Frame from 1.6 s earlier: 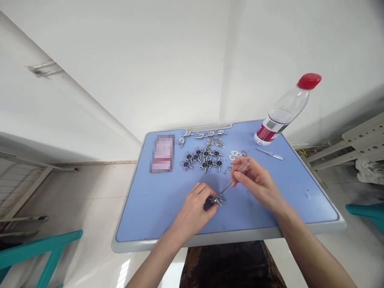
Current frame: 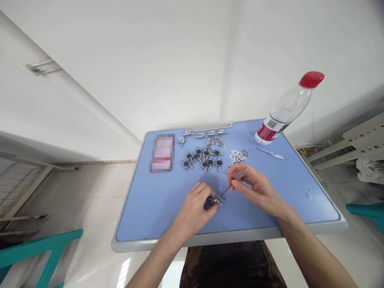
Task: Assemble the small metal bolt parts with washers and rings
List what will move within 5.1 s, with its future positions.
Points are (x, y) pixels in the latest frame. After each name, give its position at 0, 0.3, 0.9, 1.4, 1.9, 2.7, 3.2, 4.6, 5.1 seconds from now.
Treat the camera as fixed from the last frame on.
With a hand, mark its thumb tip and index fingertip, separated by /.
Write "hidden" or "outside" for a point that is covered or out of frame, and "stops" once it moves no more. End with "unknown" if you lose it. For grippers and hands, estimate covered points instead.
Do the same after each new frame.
small screwdriver with clear and red handle: (232, 184) (232, 187) (231, 187) (231, 192) (230, 194) (230, 194) (233, 192) (247, 177) (248, 175)
left hand: (215, 202)/(216, 202) (215, 202)/(216, 201) (216, 203)/(216, 201) (218, 203)/(217, 202) (218, 202)/(218, 201) (218, 203)/(217, 201) (217, 203)/(216, 201) (202, 211)/(217, 192) (214, 212)/(226, 184)
right hand: (234, 182)/(229, 177) (230, 189)/(229, 187) (238, 188)/(224, 172) (230, 196)/(223, 188) (232, 195)/(225, 187) (229, 197)/(227, 193) (232, 194)/(230, 191) (250, 170)/(251, 164) (252, 167)/(253, 162)

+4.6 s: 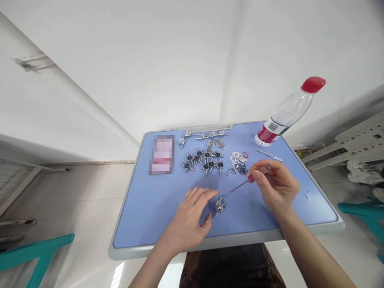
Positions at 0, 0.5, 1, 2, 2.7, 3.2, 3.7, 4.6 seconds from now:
small screwdriver with clear and red handle: (250, 180) (252, 178) (254, 180) (253, 177) (254, 172) (256, 169) (260, 162) (261, 163)
left hand: (204, 215)/(219, 195) (216, 215)/(228, 187) (222, 211)/(224, 208) (221, 210)/(223, 211) (218, 202)/(220, 202) (222, 208)/(220, 197) (222, 176)/(226, 176) (228, 164)/(224, 161)
right hand: (253, 173)/(255, 166) (256, 170)/(256, 164) (257, 172)/(259, 166) (256, 171)/(258, 164) (258, 160)/(258, 157) (261, 154)/(260, 153) (264, 151)/(261, 151) (271, 148)/(266, 150)

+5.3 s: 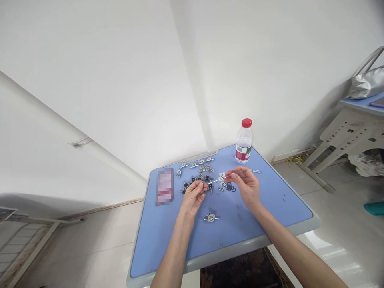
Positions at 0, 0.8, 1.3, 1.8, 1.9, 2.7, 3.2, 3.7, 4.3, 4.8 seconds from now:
small screwdriver with clear and red handle: (225, 177) (221, 183) (221, 183) (221, 181) (221, 181) (223, 180) (230, 177) (228, 178) (223, 188) (220, 194)
tiny metal screw: (207, 184) (204, 184) (203, 183) (204, 182) (204, 182) (204, 183) (212, 180) (209, 187) (208, 203) (210, 210)
left hand: (205, 183)/(203, 184) (204, 183)/(202, 185) (203, 182)/(202, 183) (204, 182)/(204, 181) (204, 182)/(204, 181) (204, 181)/(208, 182) (208, 213)/(208, 203) (212, 219)/(213, 216) (212, 222)/(216, 219) (214, 220)/(217, 220)
right hand: (232, 174)/(234, 172) (228, 185)/(227, 182) (228, 187)/(227, 184) (228, 183)/(229, 179) (228, 182)/(229, 179) (231, 181)/(228, 176) (238, 171)/(239, 167) (235, 173)/(236, 169) (227, 182)/(225, 174) (223, 188)/(219, 176)

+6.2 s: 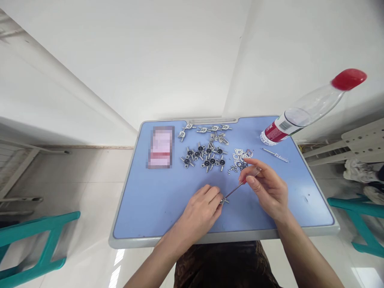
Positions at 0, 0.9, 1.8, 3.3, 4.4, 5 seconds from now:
small screwdriver with clear and red handle: (242, 182) (240, 189) (232, 193) (236, 202) (243, 208) (240, 203)
metal bolt assembly with black cap: (222, 200) (222, 199) (222, 201) (218, 204) (218, 206) (218, 207)
right hand: (249, 179)/(246, 160) (245, 190)/(241, 170) (235, 197)/(229, 192) (238, 200)/(231, 196) (249, 199)/(234, 198) (239, 199)/(228, 189)

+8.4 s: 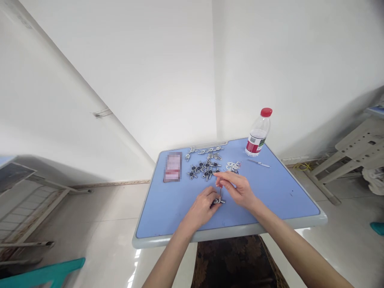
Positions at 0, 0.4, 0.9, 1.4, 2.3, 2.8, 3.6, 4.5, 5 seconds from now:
small screwdriver with clear and red handle: (220, 186) (222, 184) (222, 183) (221, 183) (224, 178) (221, 178) (220, 164) (221, 167) (223, 171)
metal bolt assembly with black cap: (217, 201) (217, 201) (217, 201) (217, 201) (217, 197) (216, 200) (216, 185) stops
left hand: (220, 203)/(222, 201) (220, 202)/(222, 202) (220, 203)/(222, 202) (220, 203)/(222, 201) (220, 198)/(221, 197) (219, 202)/(221, 198) (219, 187)/(220, 185) (222, 189)/(221, 188) (221, 191)/(221, 189)
right hand: (224, 181)/(214, 176) (220, 184)/(213, 179) (219, 181)/(218, 180) (218, 183)/(216, 181) (220, 171)/(219, 165) (222, 173)/(215, 166) (216, 159)/(216, 155) (216, 165)/(214, 164) (220, 168)/(220, 169)

